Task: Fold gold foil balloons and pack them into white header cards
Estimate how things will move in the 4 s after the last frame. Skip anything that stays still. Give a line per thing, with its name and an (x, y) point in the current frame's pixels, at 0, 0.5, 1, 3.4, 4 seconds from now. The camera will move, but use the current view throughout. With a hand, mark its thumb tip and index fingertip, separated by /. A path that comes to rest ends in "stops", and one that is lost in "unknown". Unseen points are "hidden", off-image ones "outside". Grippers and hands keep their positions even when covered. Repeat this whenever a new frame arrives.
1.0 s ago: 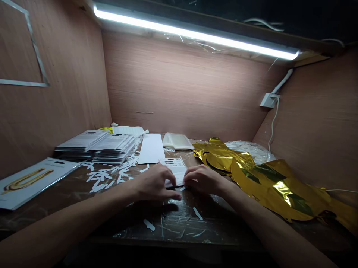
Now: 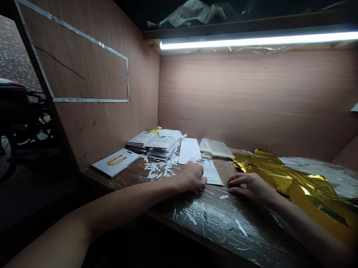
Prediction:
sleeved white balloon packet: (209, 172) (206, 168) (122, 164) (125, 157) (125, 157)
gold foil balloon: (322, 208) (322, 208) (322, 208) outside (288, 193)
left hand: (206, 181)/(205, 179) (204, 167)/(198, 152) (130, 158)/(138, 155) (177, 151)/(173, 150) (242, 188)/(256, 161)
right hand: (229, 189)/(226, 189) (215, 181)/(210, 179) (162, 172)/(157, 170) (300, 190)/(298, 187) (282, 179)/(272, 178)

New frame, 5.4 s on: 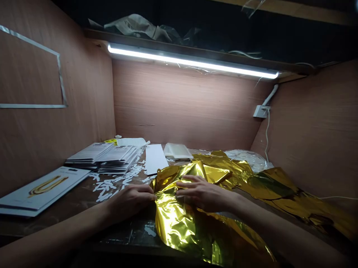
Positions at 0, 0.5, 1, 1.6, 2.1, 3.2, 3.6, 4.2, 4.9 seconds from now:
gold foil balloon: (178, 208) (173, 207) (168, 206) (165, 198) (165, 200) (165, 199) (185, 193) (172, 183) (176, 186)
left hand: (151, 199)/(158, 203) (148, 200)/(154, 202) (144, 202)/(152, 207) (140, 193)/(149, 197) (136, 192)/(147, 194) (145, 205)/(150, 204) (147, 199)/(142, 206) (149, 187)/(148, 170) (151, 186)/(151, 178)
right hand: (192, 195)/(176, 193) (227, 187)/(217, 182) (200, 182)/(195, 188) (213, 186)/(204, 160) (214, 170)/(207, 163) (177, 258)/(167, 247) (214, 182)/(202, 182) (189, 184)/(182, 183) (191, 194)/(197, 199)

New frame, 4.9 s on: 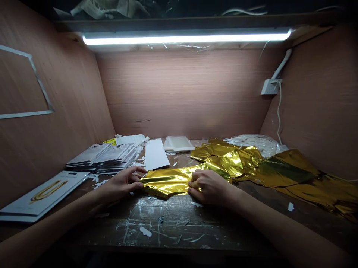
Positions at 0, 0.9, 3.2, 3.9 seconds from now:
gold foil balloon: (173, 181) (172, 182) (187, 183) (168, 185)
left hand: (146, 184)/(147, 174) (162, 207)/(170, 199) (154, 196)/(164, 199) (153, 196)/(163, 196)
right hand: (190, 188)/(197, 193) (189, 189)/(199, 195) (217, 169)/(219, 156) (187, 191)/(174, 178)

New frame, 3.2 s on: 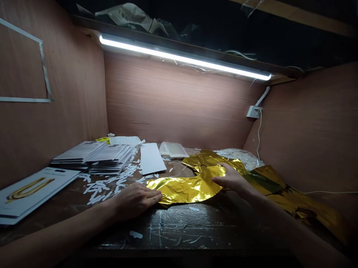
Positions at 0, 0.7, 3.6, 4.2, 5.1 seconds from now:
gold foil balloon: (186, 188) (168, 189) (165, 190) (172, 189) (180, 194)
left hand: (156, 199)/(164, 202) (156, 199)/(164, 199) (151, 196)/(160, 199) (172, 181)/(171, 182) (179, 186)/(178, 186)
right hand: (212, 177)/(214, 166) (185, 196)/(173, 183) (173, 200)/(163, 196) (176, 197)/(173, 195) (183, 192)/(178, 175)

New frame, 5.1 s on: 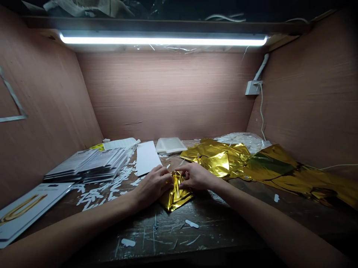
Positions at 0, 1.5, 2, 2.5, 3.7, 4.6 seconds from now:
gold foil balloon: (177, 192) (160, 196) (161, 198) (162, 197) (178, 164) (165, 192)
white header card: (148, 157) (148, 157) (148, 157) (148, 157) (148, 153) (158, 173)
left hand: (174, 184)/(173, 184) (161, 202)/(160, 197) unknown
right hand: (179, 189)/(173, 171) (167, 201)/(158, 195) (167, 202)/(162, 205) (168, 214)/(158, 218) (184, 168)/(174, 172) (167, 196)/(162, 198)

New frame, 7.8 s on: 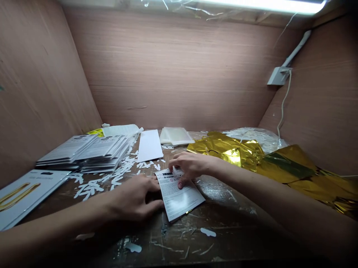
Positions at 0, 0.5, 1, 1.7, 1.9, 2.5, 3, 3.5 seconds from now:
white header card: (180, 194) (176, 193) (176, 173) (177, 154) (178, 152) (181, 152) (175, 163) (174, 166)
left hand: (161, 202)/(161, 206) (171, 177)/(166, 180) (166, 160)/(166, 162) (179, 183)/(163, 145) (176, 179)/(164, 144) (167, 172)/(167, 143) (158, 151)/(158, 143) (155, 152)/(159, 147)
right hand: (178, 189)/(172, 174) (176, 185)/(167, 162) (182, 172)/(177, 168) (182, 156)/(178, 154) (183, 155)/(180, 157) (187, 154)/(182, 156) (182, 161)/(176, 161) (180, 163)/(174, 164)

